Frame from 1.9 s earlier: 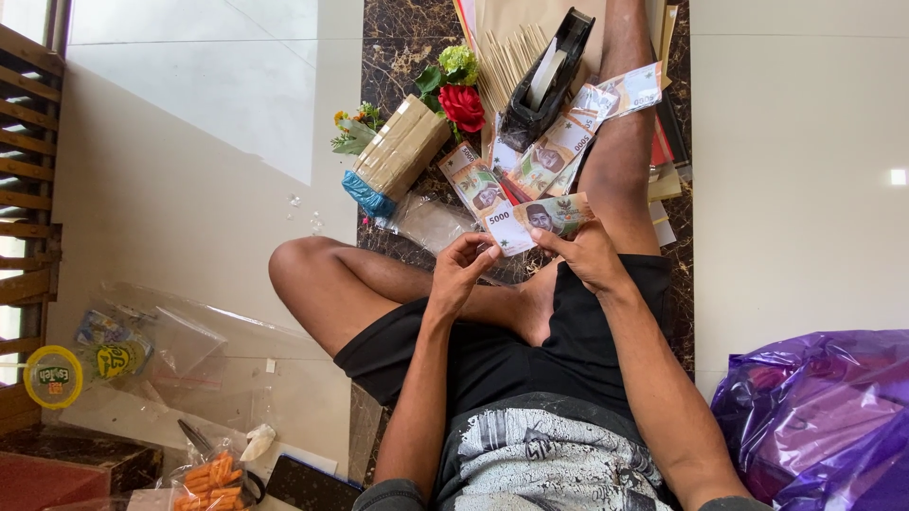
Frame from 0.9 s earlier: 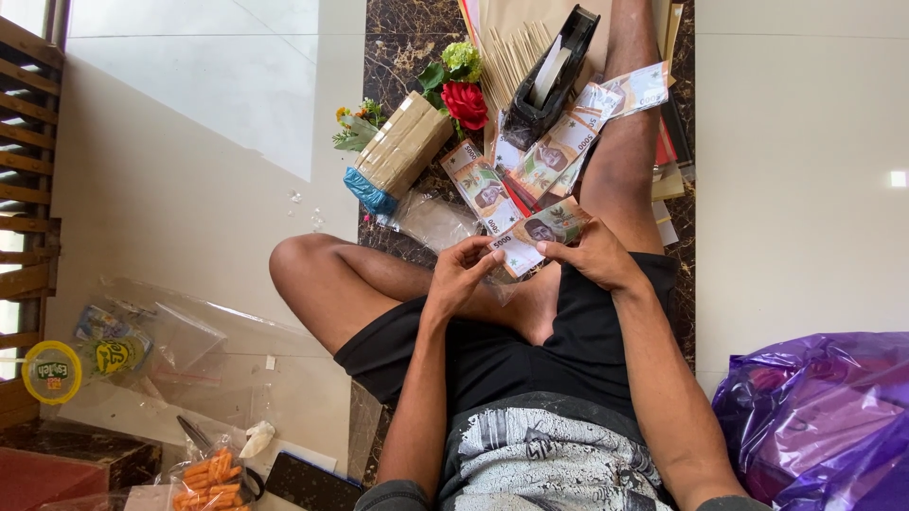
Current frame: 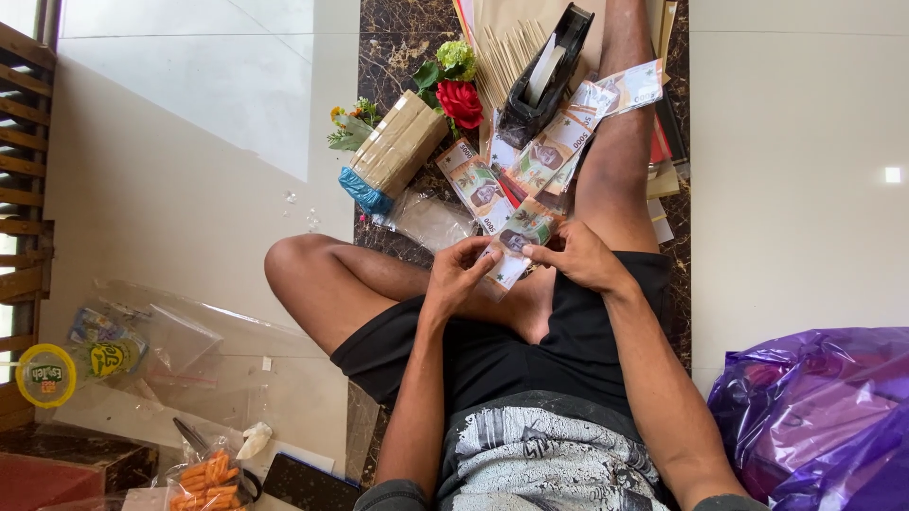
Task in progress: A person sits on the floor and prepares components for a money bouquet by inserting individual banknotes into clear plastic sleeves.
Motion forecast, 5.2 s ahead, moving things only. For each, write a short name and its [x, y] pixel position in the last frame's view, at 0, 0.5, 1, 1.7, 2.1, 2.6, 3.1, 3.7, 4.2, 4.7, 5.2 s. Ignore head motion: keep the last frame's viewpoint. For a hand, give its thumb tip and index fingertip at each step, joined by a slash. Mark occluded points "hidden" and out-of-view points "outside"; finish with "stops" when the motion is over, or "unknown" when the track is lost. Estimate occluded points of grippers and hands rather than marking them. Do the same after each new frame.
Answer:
5000 rupiah banknote: [517, 241] [513, 239] [515, 239] [526, 214] [507, 228] [501, 230] [493, 229] [491, 226] [478, 223] [487, 225] [489, 223]
clear plastic sleeve: [494, 274] [494, 270] [497, 267] [495, 219] [475, 223] [473, 225] [468, 223] [464, 220] [461, 218] [473, 220] [483, 222]
left hand: [499, 254]/[496, 237] [496, 251]/[494, 236] [500, 251]/[497, 236] [526, 251]/[524, 228] [497, 235]/[500, 244] [485, 227]/[485, 248] [488, 230]/[486, 257] [491, 225]/[490, 246] [499, 232]/[496, 255] [498, 231]/[493, 258] [482, 230]/[481, 249]
right hand: [517, 253]/[533, 263] [508, 250]/[527, 264] [521, 238]/[527, 207] [533, 214]/[545, 204] [523, 235]/[530, 228] [519, 239]/[526, 232] [518, 237]/[522, 235] [514, 236]/[522, 239] [503, 240]/[510, 240] [506, 243]/[511, 233] [506, 247]/[513, 241]

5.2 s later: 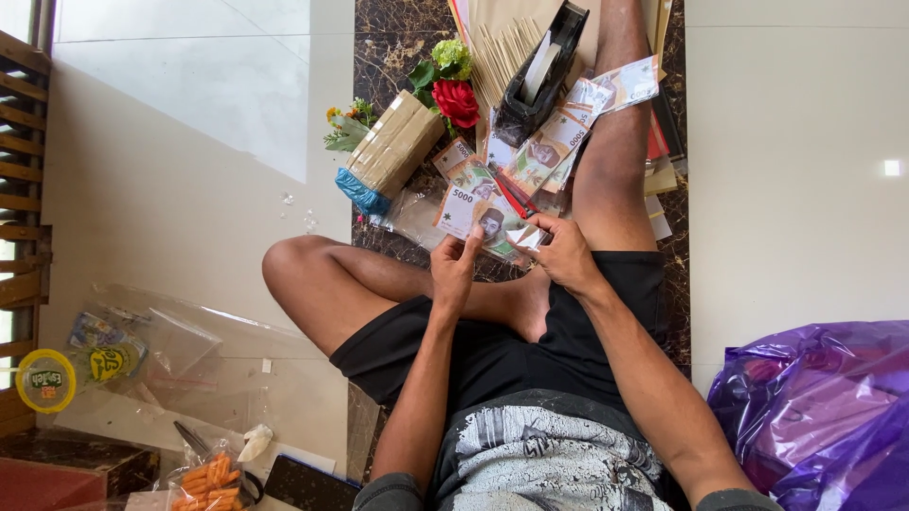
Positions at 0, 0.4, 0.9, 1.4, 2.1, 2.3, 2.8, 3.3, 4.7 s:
5000 rupiah banknote: [486, 223] [476, 223] [472, 222] [457, 219] [482, 230] [498, 243] [514, 213] [560, 150] [563, 140]
clear plastic sleeve: [480, 221] [476, 223] [472, 222] [457, 219] [482, 230] [498, 243] [514, 213] [560, 150] [563, 140]
left hand: [479, 229]/[478, 249] [486, 231]/[477, 263] [487, 233]/[479, 262] [479, 219]/[473, 254] [466, 221]/[470, 236] [485, 229]/[487, 241] [431, 220]/[448, 210] [458, 217]/[452, 208] [429, 225]/[417, 202]
right hand: [503, 246]/[510, 240] [501, 245]/[511, 239] [501, 239]/[507, 235] [546, 213]/[534, 204] [510, 249]/[516, 256] [509, 240]/[512, 247] [526, 222]/[525, 225] [556, 170]/[561, 167] [488, 227]/[492, 208]

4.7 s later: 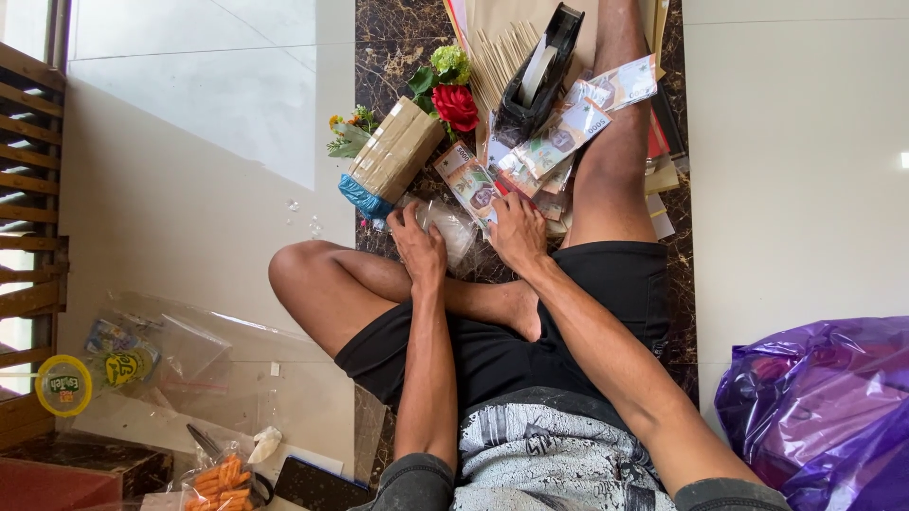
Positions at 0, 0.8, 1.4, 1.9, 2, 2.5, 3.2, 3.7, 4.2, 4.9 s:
5000 rupiah banknote: [474, 187] [474, 187] [474, 187] [474, 187] [474, 187] [474, 187] [475, 211] [489, 209] [503, 192] [489, 206]
clear plastic sleeve: [447, 230] [467, 232] [477, 239] [458, 236] [452, 232] [451, 232] [467, 255] [474, 256] stops
left hand: [431, 226]/[418, 203] [462, 233]/[438, 190] [460, 218]/[468, 205] [445, 211]/[451, 207] [430, 209]/[437, 205] [430, 205]/[435, 209] [470, 215]/[474, 213] [480, 231]/[480, 221] [480, 224]/[482, 217] [484, 226]/[487, 217]
right hand: [489, 226]/[493, 207] [473, 215]/[474, 206] [490, 198]/[485, 190] [480, 205]/[483, 204] [490, 212]/[496, 199] [491, 218]/[490, 208] [488, 225]/[489, 196] [485, 213]/[492, 205] [500, 194]/[511, 195] [502, 208]/[483, 201]

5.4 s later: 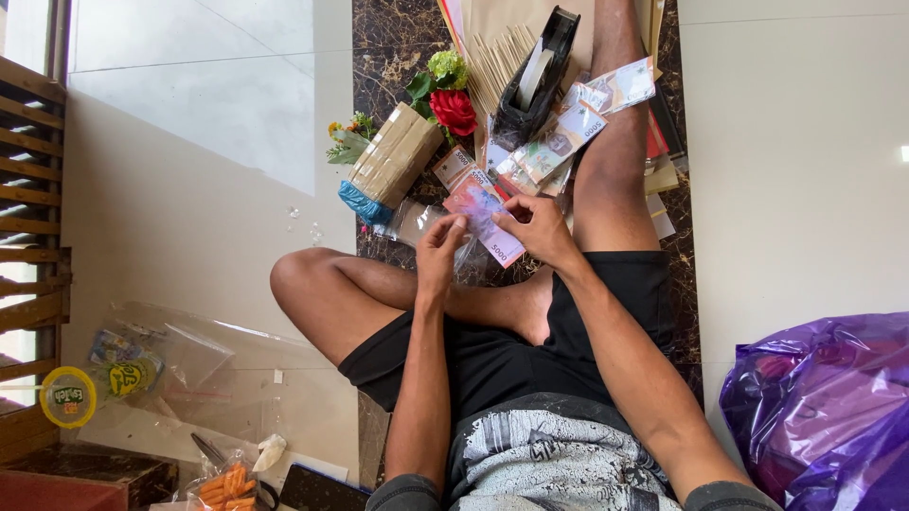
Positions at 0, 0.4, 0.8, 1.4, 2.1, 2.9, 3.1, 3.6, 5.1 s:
5000 rupiah banknote: [486, 220] [490, 233] [512, 199] [512, 196] [541, 195] [526, 204] [526, 204] [521, 209] [515, 212]
clear plastic sleeve: [470, 253] [465, 256] [482, 258] [473, 255] [474, 247] [473, 255] [473, 255] [473, 253] [460, 233]
left hand: [463, 220]/[465, 213] [451, 218]/[454, 212] [493, 235]/[497, 230] [476, 230]/[480, 226] [473, 223]/[477, 221] [480, 227]/[487, 223] [480, 227]/[486, 222] [484, 228]/[484, 222] [433, 214]/[438, 220]
right hand: [490, 219]/[495, 215] [488, 232]/[493, 230] [512, 195]/[522, 192] [506, 196]/[517, 215] [524, 193]/[534, 199] [514, 207]/[522, 210] [517, 207]/[524, 214] [511, 213]/[521, 224] [501, 215]/[505, 210]

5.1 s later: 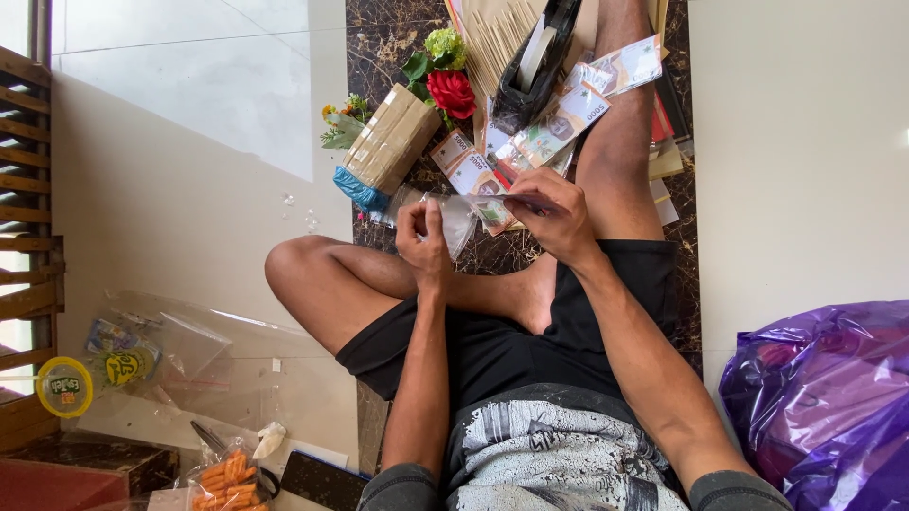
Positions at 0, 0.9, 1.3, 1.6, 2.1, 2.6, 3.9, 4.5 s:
5000 rupiah banknote: [514, 200] [481, 213] [480, 213] [481, 215] [478, 214] [470, 211] [453, 192] [455, 195]
clear plastic sleeve: [457, 221] [459, 201] stops
left hand: [431, 201]/[436, 208] [461, 203]/[459, 192] [461, 204]/[462, 196] [468, 205]/[471, 207] [470, 201]/[468, 223] [480, 199]/[474, 224] [462, 204]/[465, 219] [467, 202]/[470, 213]
right hand: [500, 203]/[504, 198] [494, 222]/[496, 223] [491, 219]/[492, 221] [491, 217]/[488, 216] [491, 217]/[489, 216] [494, 218]/[489, 215] [491, 216]/[487, 205] [484, 221]/[486, 223]

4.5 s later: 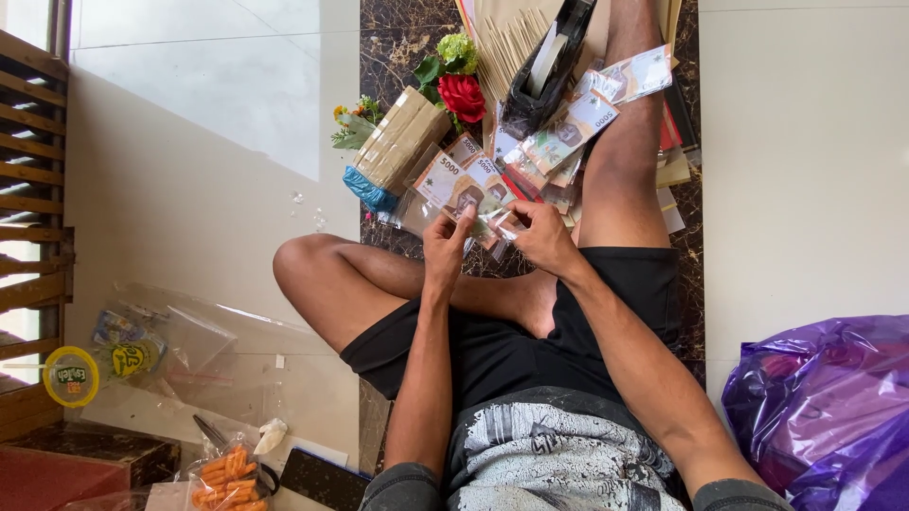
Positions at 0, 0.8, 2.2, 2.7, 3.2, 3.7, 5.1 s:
5000 rupiah banknote: [463, 197] [461, 192] [476, 201] [491, 199] [590, 120] [580, 114] [580, 114]
clear plastic sleeve: [463, 197] [461, 193] [476, 201] [491, 199] [587, 129] [579, 118] [579, 118]
5000 rupiah banknote: [483, 173] [483, 173] [483, 173] [483, 173] [483, 173] [483, 173] [524, 168]
left hand: [475, 205]/[478, 215] [473, 218]/[475, 223] [479, 211]/[478, 227] [371, 208]/[378, 207] [400, 202]/[419, 202] [444, 203]/[451, 205] [463, 207]/[434, 186]
right hand: [491, 223]/[493, 226] [490, 224]/[497, 226] [496, 227]/[499, 230] [514, 224]/[516, 228] [576, 149]/[577, 152] [526, 188]/[522, 178] [513, 190]/[517, 189]

